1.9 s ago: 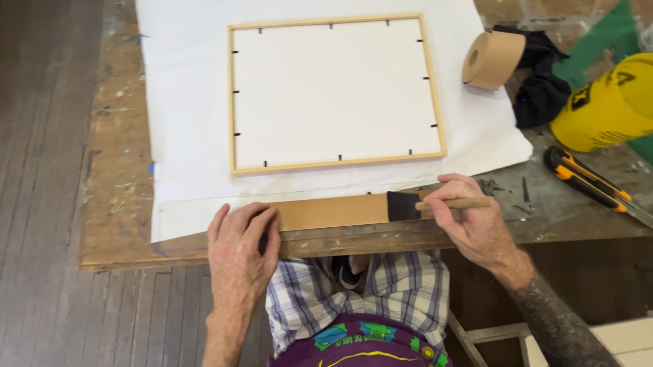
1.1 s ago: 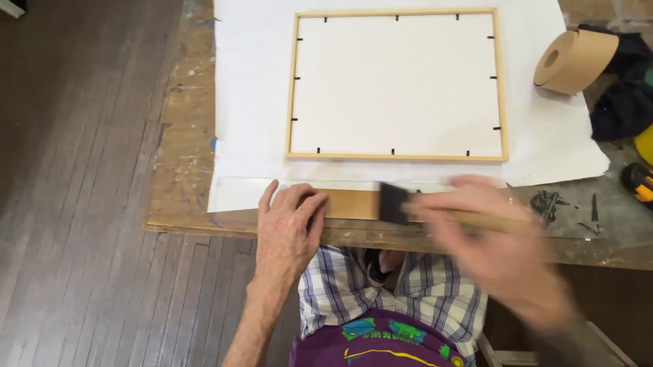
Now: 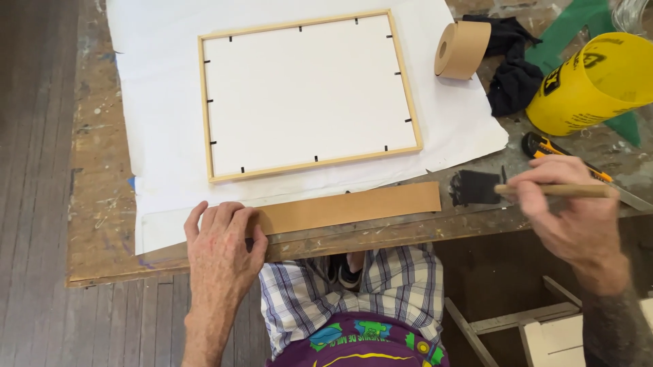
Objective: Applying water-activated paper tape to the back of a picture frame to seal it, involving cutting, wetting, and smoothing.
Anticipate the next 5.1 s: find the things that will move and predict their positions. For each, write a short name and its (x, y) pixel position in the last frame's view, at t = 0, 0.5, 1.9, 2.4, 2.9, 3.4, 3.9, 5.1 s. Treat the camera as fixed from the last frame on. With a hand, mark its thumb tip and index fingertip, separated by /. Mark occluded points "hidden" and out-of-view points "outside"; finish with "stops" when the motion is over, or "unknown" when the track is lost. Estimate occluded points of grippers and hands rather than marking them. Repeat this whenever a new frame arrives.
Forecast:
black foam brush with wooden handle: (522, 190) (435, 181) (438, 161) (470, 198) (470, 197) (465, 182) (458, 185) (414, 184)
strip of brown paper tape: (333, 210) (362, 220) (364, 232) (352, 230) (354, 230) (351, 225) (346, 226) (344, 209)
left hand: (256, 226)/(254, 216) (368, 241)/(354, 225) (414, 245)/(398, 220) (406, 232)/(394, 216) (400, 242)/(383, 220) (393, 245)/(378, 229) (377, 256)/(363, 221) (393, 252)/(370, 215)
right hand: (522, 186)/(515, 186) (421, 179)/(414, 177) (429, 166)/(417, 153) (440, 247)/(454, 225) (451, 240)/(463, 223) (446, 231)/(454, 210) (438, 231)/(447, 213) (422, 206)/(389, 178)

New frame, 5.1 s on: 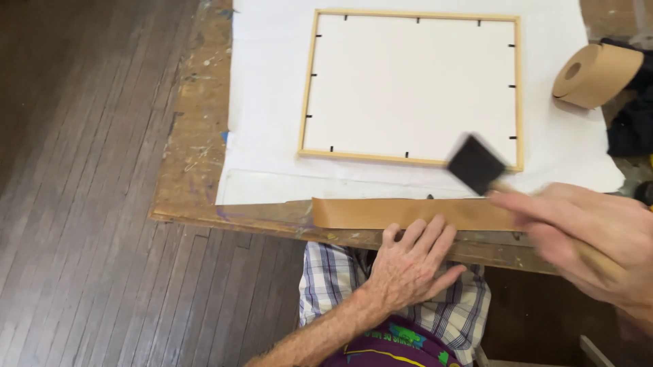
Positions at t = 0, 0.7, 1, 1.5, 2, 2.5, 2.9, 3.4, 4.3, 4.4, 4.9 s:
black foam brush with wooden handle: (531, 209) (323, 209) (335, 191) (276, 181) (325, 187) (333, 171) (292, 195) outside outside stops
strip of brown paper tape: (420, 214) (413, 216) (402, 217) (378, 211) (402, 216) (407, 217) (409, 218) (414, 221) (417, 214) (417, 212) (412, 197)
left hand: (464, 270)/(449, 227) (448, 274)/(434, 241) (444, 271)/(432, 227) (445, 272)/(421, 242) (446, 274)/(433, 222) (454, 279)/(438, 235) (457, 276)/(432, 248) (462, 261)/(456, 232) (461, 234)/(447, 209) (460, 234)/(445, 207) (380, 235)/(346, 183)
right hand: (536, 234)/(500, 197) (318, 227)/(338, 203) (321, 206)/(345, 187) (256, 192)/(279, 178) (309, 196)/(298, 166) (317, 178)/(327, 188) (276, 207)/(283, 192) outside (479, 255)/(509, 234) (478, 253)/(507, 235) (505, 229)/(520, 214)

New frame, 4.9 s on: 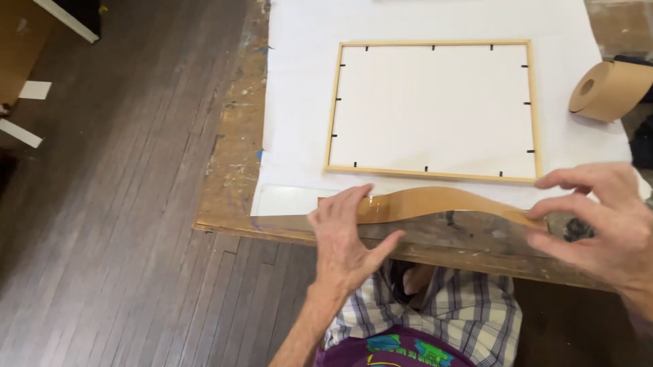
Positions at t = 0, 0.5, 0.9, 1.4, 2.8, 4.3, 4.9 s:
strip of brown paper tape: (431, 199) (444, 169) (461, 159) (420, 159) (420, 164) stops
left hand: (400, 234)/(368, 187) (336, 212)/(323, 187) (323, 178)/(325, 149) (318, 153)/(320, 119) (320, 159)/(322, 127) (317, 153)/(323, 125) (317, 153)/(323, 125)
right hand: (524, 230)/(538, 214) (548, 156)/(560, 141) (588, 154)/(600, 149) (523, 168)/(527, 164) (517, 182)/(524, 176) (530, 183)/(553, 166) (541, 179)/(562, 164)

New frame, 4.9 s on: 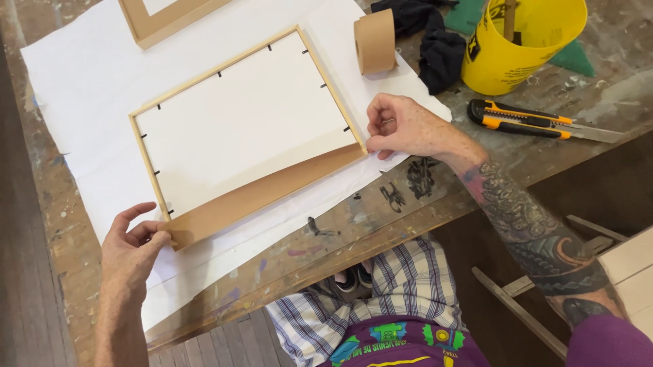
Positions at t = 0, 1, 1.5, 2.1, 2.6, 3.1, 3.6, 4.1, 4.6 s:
strip of brown paper tape: (267, 192) (270, 191) (266, 189) (298, 176) (268, 198) (264, 196) (268, 195) (284, 187) (283, 185)
left hand: (162, 239)/(156, 206) (173, 236)/(157, 204) (188, 230)/(169, 193) (175, 236)/(162, 204) (175, 234)/(161, 207) (170, 233)/(159, 204) (172, 232)/(161, 204) (168, 239)/(160, 206) (175, 241)/(159, 210)

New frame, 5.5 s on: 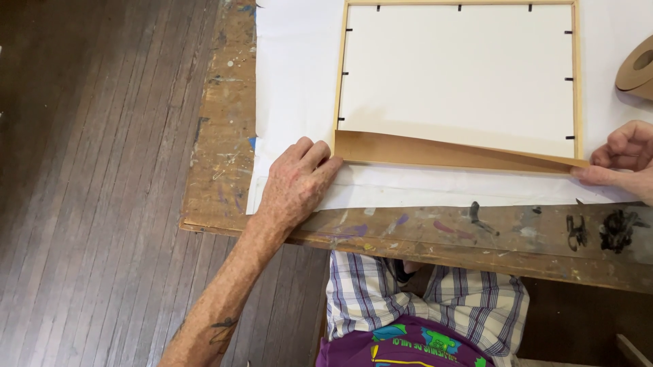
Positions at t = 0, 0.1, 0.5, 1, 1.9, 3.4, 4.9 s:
strip of brown paper tape: (457, 155) (456, 155) (457, 157) (449, 156) (440, 156) (433, 163) (433, 158)
left hand: (316, 157)/(328, 165) (324, 155)/(328, 165) (332, 157)/(329, 168) (374, 177)/(377, 162) (421, 164)/(416, 169) (326, 283)/(328, 268) (330, 171)/(324, 165)
right hand: (577, 178)/(614, 152) (578, 177)/(615, 153) (577, 178)/(613, 151) (577, 177)/(610, 157) (457, 172)/(459, 173) (545, 319)/(528, 296) (540, 181)/(541, 172)

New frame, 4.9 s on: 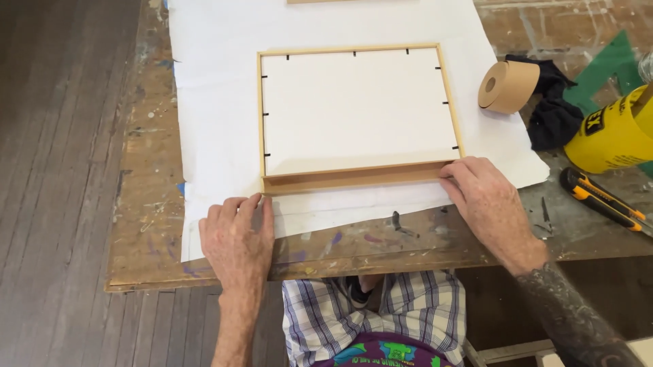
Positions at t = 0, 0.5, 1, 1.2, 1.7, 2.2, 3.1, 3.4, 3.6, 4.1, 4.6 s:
strip of brown paper tape: (360, 177) (362, 175) (372, 173) (373, 174) (376, 173) (369, 176) stops
black cloth rag: (552, 107) (552, 107) (552, 107) (552, 107) (552, 107) (552, 107) (620, 98) (622, 229) (522, 234) (449, 214) (448, 212)
left hand: (266, 202)/(260, 197) (266, 196)/(262, 194) (269, 196)/(264, 195) (267, 195)/(264, 194) (270, 198)/(267, 198) (266, 200)/(274, 192) (342, 217)/(338, 190) (590, 256)/(572, 195) (523, 251)/(521, 221) (408, 248)/(396, 224) (358, 213)/(324, 186)
right hand: (443, 184)/(442, 176) (432, 184)/(431, 175) (340, 189)/(340, 185) (302, 193)/(299, 189) (289, 198)/(284, 190) (349, 194)/(346, 190) outside outside (560, 247)/(558, 219) (428, 193)/(415, 181) (431, 183)/(413, 162)

